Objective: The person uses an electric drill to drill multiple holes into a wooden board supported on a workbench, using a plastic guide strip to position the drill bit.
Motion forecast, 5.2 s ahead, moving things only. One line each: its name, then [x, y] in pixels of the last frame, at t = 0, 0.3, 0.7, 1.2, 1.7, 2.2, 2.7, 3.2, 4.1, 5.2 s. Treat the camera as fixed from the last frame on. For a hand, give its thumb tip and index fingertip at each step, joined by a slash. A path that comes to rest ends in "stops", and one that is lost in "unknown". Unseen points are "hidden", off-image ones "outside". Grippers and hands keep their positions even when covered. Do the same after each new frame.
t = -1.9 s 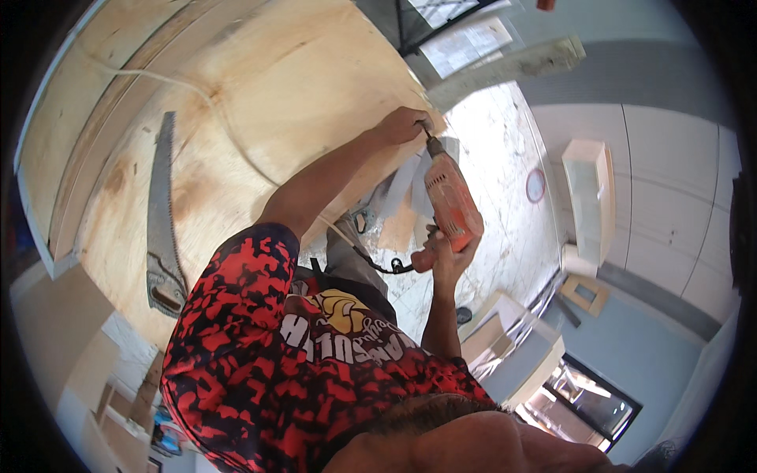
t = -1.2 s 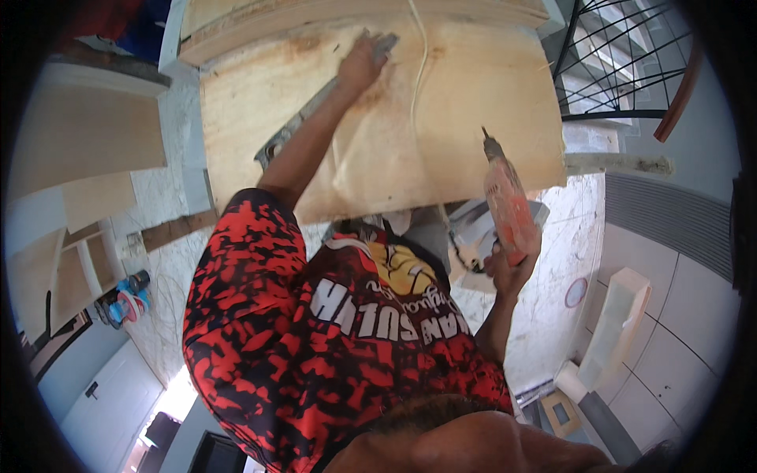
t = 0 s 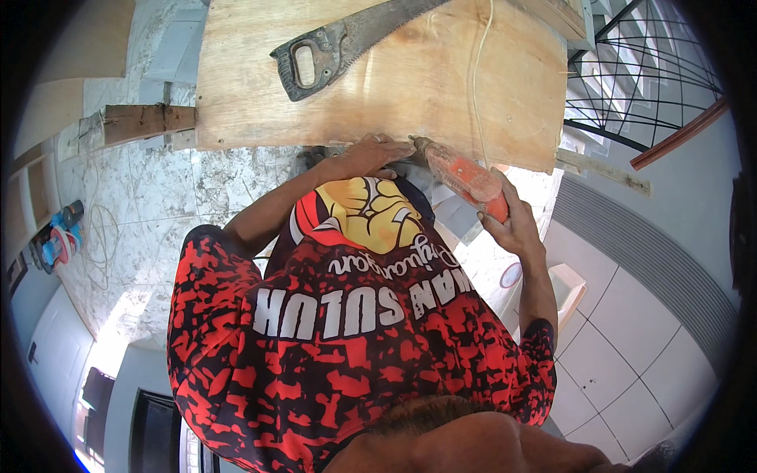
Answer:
orange corded electric drill: [465, 177] [465, 177] [453, 183] [438, 160] [456, 180] [469, 184] [505, 156] [453, 140] [240, 65] [187, 66]
left hand: [394, 177]/[408, 153] [396, 179]/[411, 153] [459, 230]/[485, 194] [479, 211]/[501, 197] [476, 215]/[498, 191] [407, 144]/[415, 138] [386, 57]/[370, 55] [292, 12]/[289, 2] [234, 135]/[233, 141] [233, 139]/[233, 144]
right hand: [481, 217]/[494, 171] [482, 217]/[493, 171] [471, 227]/[469, 192] [479, 225]/[477, 210] [485, 231]/[474, 190] [490, 228]/[489, 177] [497, 196]/[520, 175] [468, 188]/[488, 148] [273, 79]/[258, 30] [207, 59]/[188, 32]

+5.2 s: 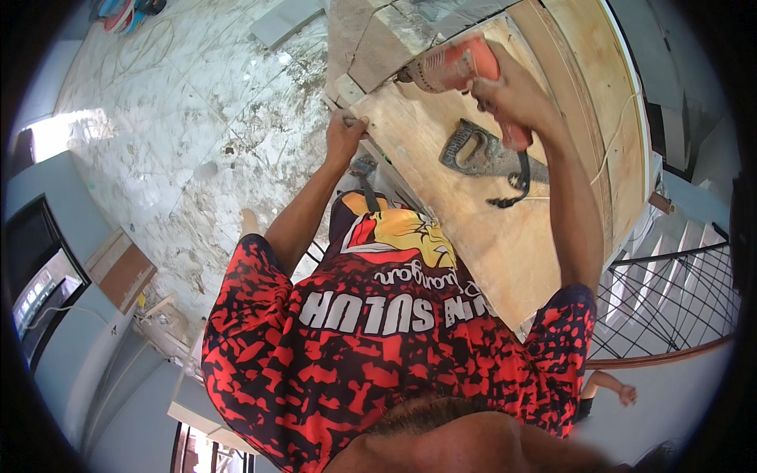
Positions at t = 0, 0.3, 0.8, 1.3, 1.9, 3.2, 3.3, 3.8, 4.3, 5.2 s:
orange corded electric drill: [452, 67] [452, 66] [454, 64] [460, 66] [533, 173] [500, 273] [498, 271] [514, 247] [504, 248] [520, 248]
hand saw with dark handle: [497, 157] [497, 157] [497, 157] [497, 157] [497, 157] [497, 157] [497, 157] [497, 157] [501, 155] [444, 147]
left hand: [365, 118]/[357, 120] [365, 120]/[357, 122] [365, 120]/[357, 122] [363, 115]/[352, 109] [389, 89]/[395, 81] [415, 116]/[419, 96] [396, 122]/[402, 101] [472, 126]/[479, 110] [477, 166]/[502, 138] [498, 53]/[495, 31]
right hand: [475, 89]/[475, 52] [469, 86]/[467, 49] [475, 84]/[472, 50] [481, 87]/[478, 53] [531, 207]/[552, 179] [495, 287]/[497, 281] [495, 285]/[497, 276] [508, 266]/[505, 253] [498, 260]/[486, 272] [536, 129]/[549, 128]

